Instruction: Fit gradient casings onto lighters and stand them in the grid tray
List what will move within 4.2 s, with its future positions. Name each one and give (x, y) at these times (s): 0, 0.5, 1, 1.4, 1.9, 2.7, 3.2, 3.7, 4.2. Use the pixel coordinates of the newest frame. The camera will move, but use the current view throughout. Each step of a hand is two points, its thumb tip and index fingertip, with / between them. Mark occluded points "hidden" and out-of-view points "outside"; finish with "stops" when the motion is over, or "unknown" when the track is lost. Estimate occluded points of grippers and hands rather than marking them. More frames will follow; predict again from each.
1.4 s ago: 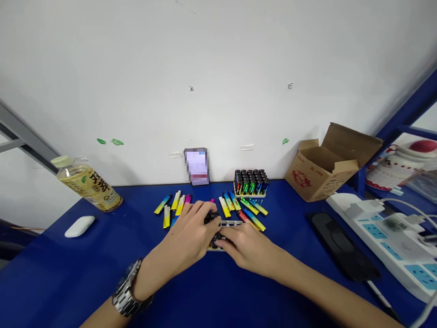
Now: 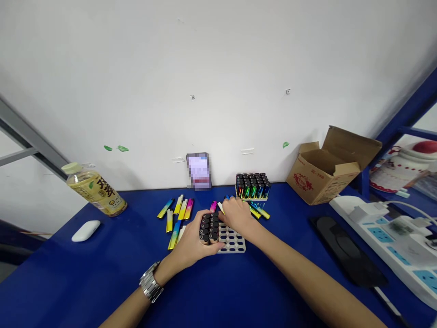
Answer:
silver-yellow gradient lighter: (221, 208) (230, 196) (232, 200) (232, 200) (230, 202) (221, 214) (222, 219) hidden hidden
pink-yellow gradient lighter: (213, 207) (213, 207) (204, 187) (201, 193) (200, 198) (202, 182) (212, 198) (224, 221) hidden
left hand: (223, 243)/(215, 215) (212, 201)/(207, 205) (209, 189)/(204, 191) (200, 182)/(205, 199) (203, 186)/(201, 204) (206, 183)/(205, 183) (221, 200)/(214, 194) (229, 220)/(223, 219) (231, 219)/(220, 222)
right hand: (222, 211)/(225, 209) (228, 197)/(226, 200) (225, 198)/(237, 210) (225, 199)/(236, 210) (226, 194)/(231, 213) (217, 206)/(217, 209) (221, 217)/(220, 217) (229, 202)/(228, 205) (232, 199)/(233, 205)

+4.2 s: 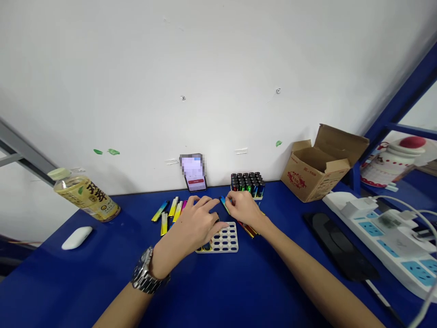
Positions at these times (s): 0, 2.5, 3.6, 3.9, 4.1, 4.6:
pink-yellow gradient lighter: (184, 206) (191, 196) (198, 195) (207, 215) (218, 218) (216, 227)
blue-yellow gradient lighter: (225, 202) (233, 197) (230, 203) (229, 210) (230, 209) (234, 217)
left hand: (225, 220)/(214, 223) (200, 192)/(188, 205) (204, 190)/(207, 189) (212, 210)/(216, 208) (222, 218)/(225, 215) (220, 225)/(222, 223)
right hand: (227, 200)/(228, 206) (225, 197)/(234, 206) (221, 209)/(225, 211) (223, 204)/(226, 204) (225, 202)/(227, 203) (230, 219)/(233, 207)

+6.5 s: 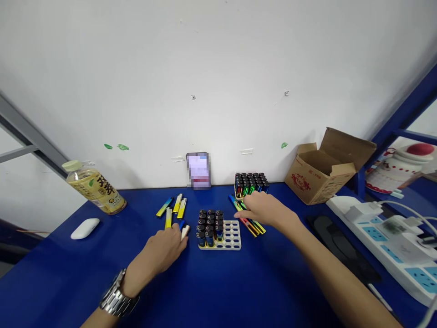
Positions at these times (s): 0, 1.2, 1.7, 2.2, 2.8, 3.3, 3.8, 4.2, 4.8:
red-yellow gradient lighter: (249, 227) (241, 196) (229, 205) (222, 236) (220, 237) stops
blue-yellow gradient lighter: (182, 225) (192, 174) (196, 176) (199, 179) (204, 182) (213, 185) (200, 187) (195, 186) (199, 184)
silver-yellow gradient lighter: (185, 231) (198, 180) (201, 182) (203, 185) (208, 188) (216, 200) (237, 194) (237, 198) (235, 199)
left hand: (185, 236)/(179, 239) (201, 186)/(197, 184) (204, 189)/(201, 188) (206, 191)/(204, 188) (211, 195)/(210, 191) (221, 193)/(224, 189) (205, 175)/(200, 196) stops
right hand: (235, 215)/(249, 213) (241, 185)/(242, 200) (227, 200)/(227, 207) (227, 232)/(224, 239) (223, 237)/(228, 241) (223, 183)/(214, 183) (239, 185)/(235, 203) (240, 183)/(234, 204) (235, 189)/(235, 206)

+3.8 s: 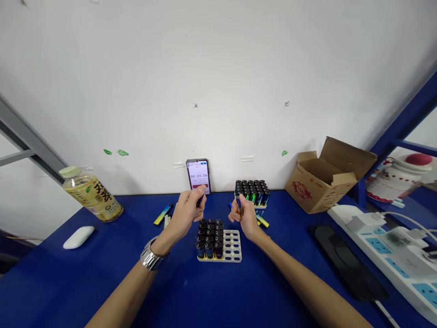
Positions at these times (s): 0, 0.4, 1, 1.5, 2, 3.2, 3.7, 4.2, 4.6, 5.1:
blue-yellow gradient lighter: (201, 196) (196, 195) (200, 193) (205, 188) (211, 195) (232, 230) hidden hidden hidden hidden
silver-yellow gradient lighter: (238, 204) (239, 208) (236, 209) (233, 224) (237, 224) (233, 220) hidden hidden hidden hidden
silver-yellow gradient lighter: (182, 216) (182, 216) (182, 216) (182, 216) (182, 216) (182, 216) (182, 216) (182, 216) (189, 215) (196, 213)
left hand: (206, 183)/(201, 205) (207, 186)/(199, 204) (208, 184)/(201, 204) (210, 187)/(211, 186) (217, 190)/(217, 193) (238, 234)/(240, 233) (231, 229)/(227, 234) (229, 225)/(229, 222) (209, 205)/(207, 208) (192, 217)/(191, 219)
right hand: (240, 193)/(236, 211) (241, 191)/(235, 212) (235, 196)/(236, 215) (235, 212)/(225, 213) (234, 208)/(233, 219) (229, 215)/(226, 220) (227, 215)/(232, 228) (235, 204)/(232, 212) (234, 216)/(237, 212) (233, 212)/(233, 211)

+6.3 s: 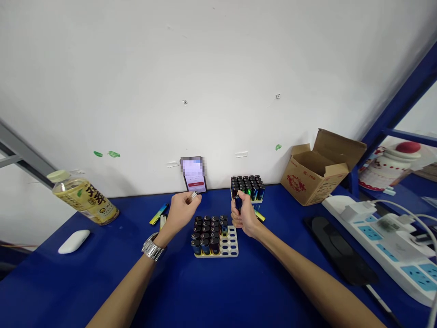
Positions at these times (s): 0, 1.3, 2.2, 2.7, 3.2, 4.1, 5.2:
white grid tray: (216, 241) (216, 241) (216, 241) (216, 241) (216, 241) (215, 241) (202, 221)
silver-yellow gradient lighter: (193, 197) (227, 226) (225, 236) hidden hidden hidden hidden
blue-yellow gradient lighter: (238, 202) (236, 234) (229, 238) hidden hidden hidden hidden
silver-yellow gradient lighter: (172, 209) (172, 209) (172, 209) (172, 209) (172, 209) (184, 204) (206, 213)
silver-yellow gradient lighter: (163, 222) (163, 222) (163, 222) (163, 222) (163, 231) hidden hidden
left hand: (200, 194)/(188, 206) (229, 225)/(228, 229) (224, 229)/(228, 234) (214, 220)/(226, 218) (165, 216)/(167, 209) (184, 206)/(174, 205) (204, 226)/(206, 217)
right hand: (238, 191)/(239, 210) (236, 227)/(241, 224) (229, 240)/(233, 246) (233, 236)/(233, 245) (249, 223)/(249, 216) (218, 256)/(219, 224) (200, 212)/(194, 203)

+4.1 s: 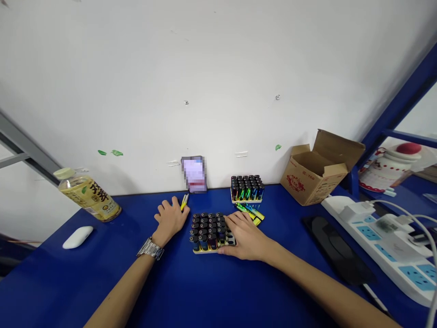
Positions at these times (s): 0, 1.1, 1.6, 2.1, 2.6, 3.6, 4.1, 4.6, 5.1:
white grid tray: (214, 238) (201, 218) stops
blue-yellow gradient lighter: hidden hidden (167, 204) (173, 205) (172, 205) (197, 218) (229, 201) (226, 201) (217, 199)
silver-yellow gradient lighter: (184, 201) (205, 207) (226, 201) (226, 204) (212, 210) hidden hidden hidden hidden
silver-yellow gradient lighter: hidden hidden (160, 210) (166, 211) (165, 212) (183, 227) (157, 210) (163, 211) (164, 205)
left hand: (185, 204)/(175, 203) (204, 223)/(206, 214) (175, 201)/(166, 201) (178, 205)/(171, 204) (177, 205)/(171, 204) (194, 227)/(190, 220) (161, 203)/(164, 202) (169, 205)/(173, 207) (167, 203)/(171, 201)
right hand: (217, 253)/(219, 222) (200, 209)/(194, 200) (221, 194)/(234, 208) (221, 199)/(231, 209) (212, 213)/(217, 214) (198, 215)/(191, 217) (232, 191)/(229, 204) (229, 189)/(227, 206) (213, 201)/(209, 197)

